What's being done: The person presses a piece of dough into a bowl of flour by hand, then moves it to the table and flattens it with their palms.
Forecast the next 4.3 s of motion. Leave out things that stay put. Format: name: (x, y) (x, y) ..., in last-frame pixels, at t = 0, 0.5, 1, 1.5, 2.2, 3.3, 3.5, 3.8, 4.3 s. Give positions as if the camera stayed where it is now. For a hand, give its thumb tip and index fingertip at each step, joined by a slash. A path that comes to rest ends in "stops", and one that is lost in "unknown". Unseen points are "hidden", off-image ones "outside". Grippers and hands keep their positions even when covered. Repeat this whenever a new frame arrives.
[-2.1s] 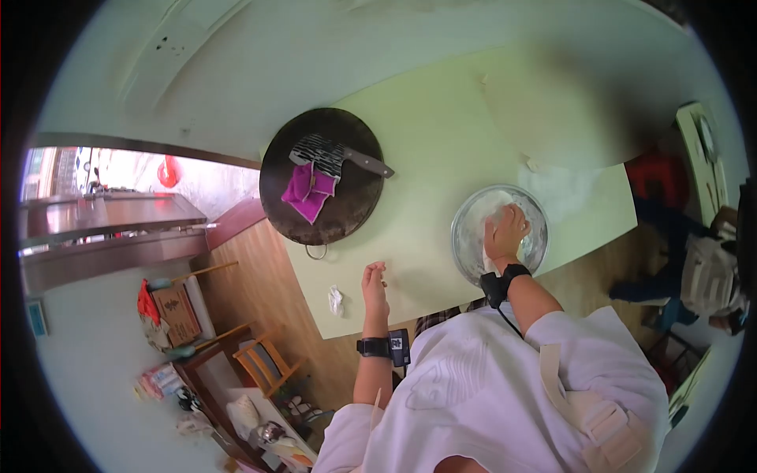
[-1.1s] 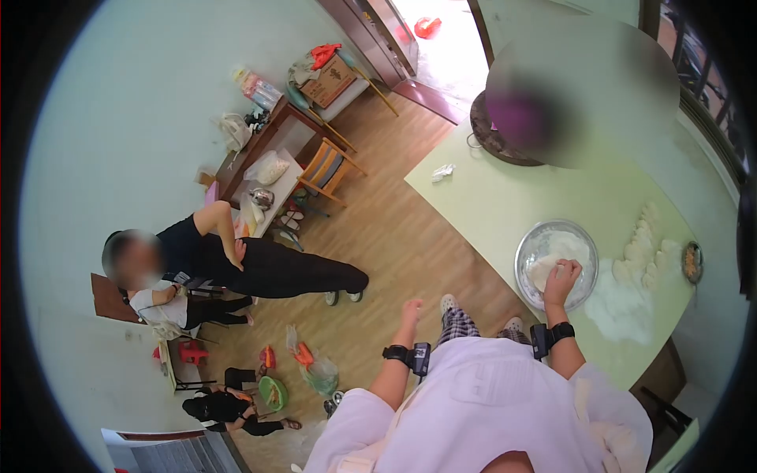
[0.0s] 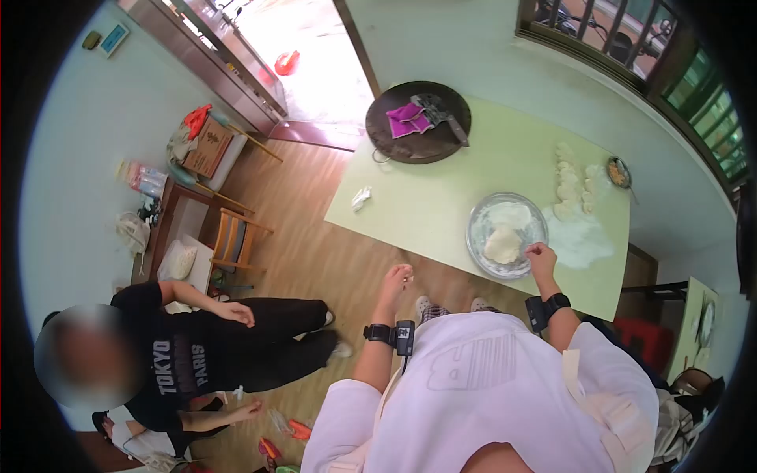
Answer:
left hand: (408, 268)/(410, 267) (406, 271)/(409, 270) (473, 257)/(474, 258) (501, 254)/(500, 240) (485, 265)/(485, 249) (484, 272)/(482, 264) (480, 274)/(481, 260) (477, 275)/(479, 262) (482, 262)/(483, 263)
right hand: (527, 253)/(528, 250) (520, 257)/(521, 253) (535, 257)/(535, 251) (548, 254)/(546, 244) (587, 259)/(583, 260) (568, 267)/(565, 270) (564, 265)/(561, 268) (559, 263)/(556, 265) (550, 256)/(547, 259)

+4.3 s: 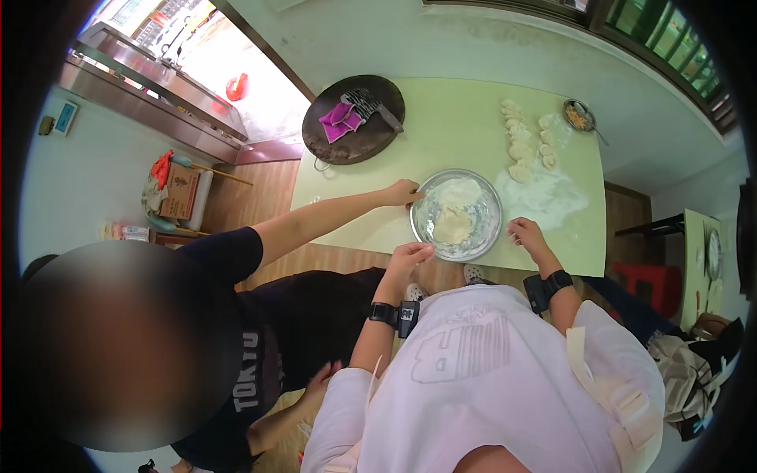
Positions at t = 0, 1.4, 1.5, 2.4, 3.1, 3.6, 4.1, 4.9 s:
lump of pale dough: (453, 226) (453, 226) (453, 226) (464, 212) (467, 222) (465, 217) (470, 217) (453, 214)
left hand: (429, 249)/(433, 249) (464, 262)/(459, 261) (464, 258)/(458, 258) (470, 236)/(458, 210) (415, 231)/(416, 225) (401, 225)/(404, 222) (401, 236)/(404, 233) (450, 207)/(460, 210)
right hand: (509, 224)/(508, 227) (519, 229)/(517, 232) (519, 229)/(517, 232) (518, 222)/(517, 225) (463, 198)/(468, 201) (450, 201)/(464, 184) (453, 202)/(460, 183) (479, 184)/(465, 197)

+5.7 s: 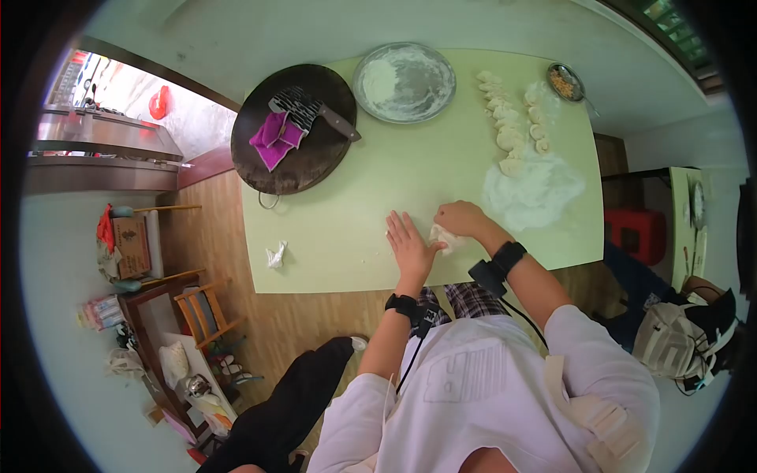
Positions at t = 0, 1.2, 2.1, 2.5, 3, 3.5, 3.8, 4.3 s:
lump of pale dough: (445, 236) (442, 230) (438, 222) (437, 233) (427, 228) (434, 230) stops
left hand: (443, 245)/(402, 215) (408, 245)/(393, 223) (450, 244)/(425, 216) (444, 248)/(429, 218) (428, 246)/(422, 225) (435, 245)/(422, 224) (432, 245)/(403, 212) (432, 243)/(402, 209)
right hand: (434, 218)/(445, 221) (429, 215)/(433, 183) (436, 189)/(443, 199) (428, 210)/(435, 203) (414, 220)/(414, 192) (424, 213)/(427, 203) (427, 205)/(433, 200) (417, 205)/(418, 177)

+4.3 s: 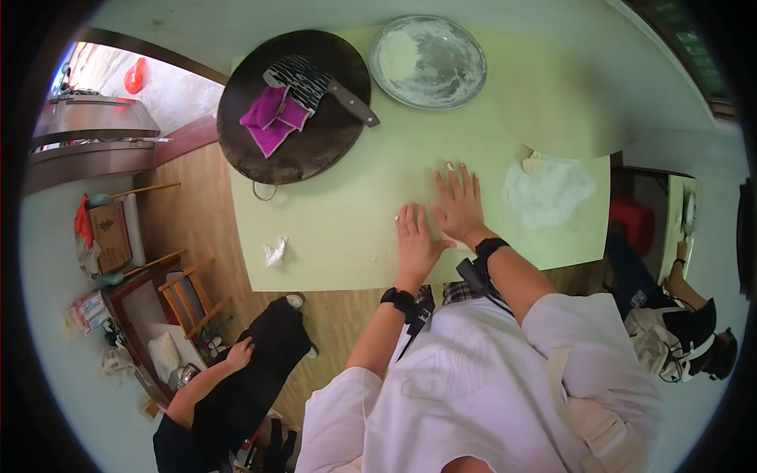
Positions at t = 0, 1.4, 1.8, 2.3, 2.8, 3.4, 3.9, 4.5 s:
lump of pale dough: (455, 233) (462, 218) (464, 217) (463, 235) (466, 221) (475, 227) (458, 218) (453, 218)
left hand: (450, 242)/(421, 206) (468, 233)/(453, 200) (466, 236)/(452, 200) (463, 242)/(446, 211) (468, 239)/(447, 206) (475, 252)/(450, 221) (467, 241)/(446, 209) (460, 237)/(449, 207)
right hand: (437, 202)/(440, 172) (455, 186)/(465, 160) (457, 204)/(454, 183) (464, 223)/(470, 210) (451, 182)/(463, 155) (467, 219)/(479, 201) (458, 201)/(459, 184) (442, 200)/(451, 179)

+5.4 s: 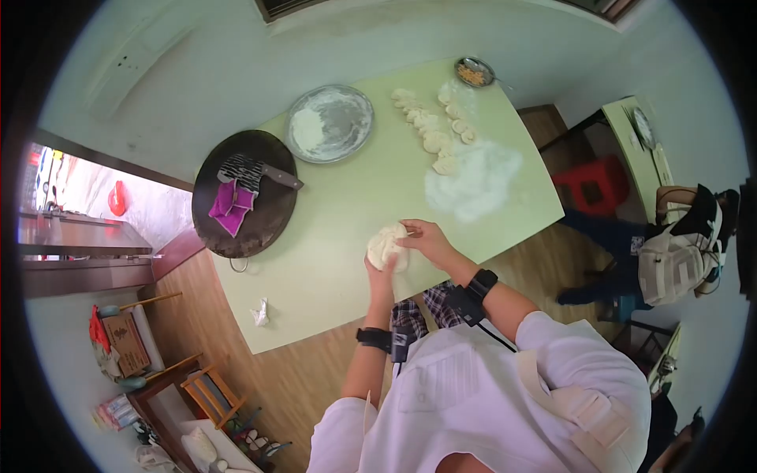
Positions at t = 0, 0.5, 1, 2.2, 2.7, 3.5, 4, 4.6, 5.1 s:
lump of pale dough: (388, 248) (344, 282) (352, 277) (342, 294) (410, 226) (402, 230) (398, 229) (410, 238) (407, 245)
left hand: (396, 256)/(374, 242) (350, 284)/(344, 273) (360, 280)/(350, 270) (349, 298)/(341, 291) (397, 237)/(374, 230) (425, 257)/(396, 231) unknown
right hand: (397, 243)/(397, 226) (456, 201)/(470, 175) (402, 256)/(402, 225) (367, 263)/(360, 235) (443, 206)/(450, 182) (405, 196)/(401, 195) (389, 221)/(381, 200) (412, 251)/(403, 222) (409, 247)/(404, 226)

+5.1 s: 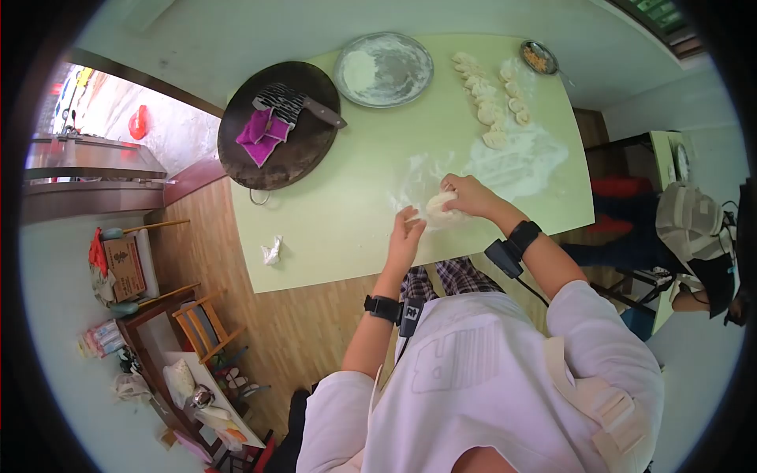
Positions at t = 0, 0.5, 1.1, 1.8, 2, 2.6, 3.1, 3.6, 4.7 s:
lump of pale dough: (444, 209) (414, 224) (439, 199) (440, 193) (446, 190) (445, 185) (446, 189) (442, 184) (460, 200)
left hand: (424, 222)/(415, 207) (409, 218)/(406, 214) (433, 192)/(423, 195) (428, 169)/(427, 187) (426, 177)/(428, 191) (463, 228)/(452, 198) (456, 232)/(451, 205) (453, 230)/(451, 203) (460, 242)/(461, 213)
right hand: (445, 212)/(444, 189) (422, 210)/(422, 215) (436, 182)/(447, 179) (449, 165)/(449, 188) (455, 161)/(458, 178) (453, 185)/(456, 180) (432, 175)/(436, 157) (428, 168)/(430, 140) (444, 178)/(457, 183)

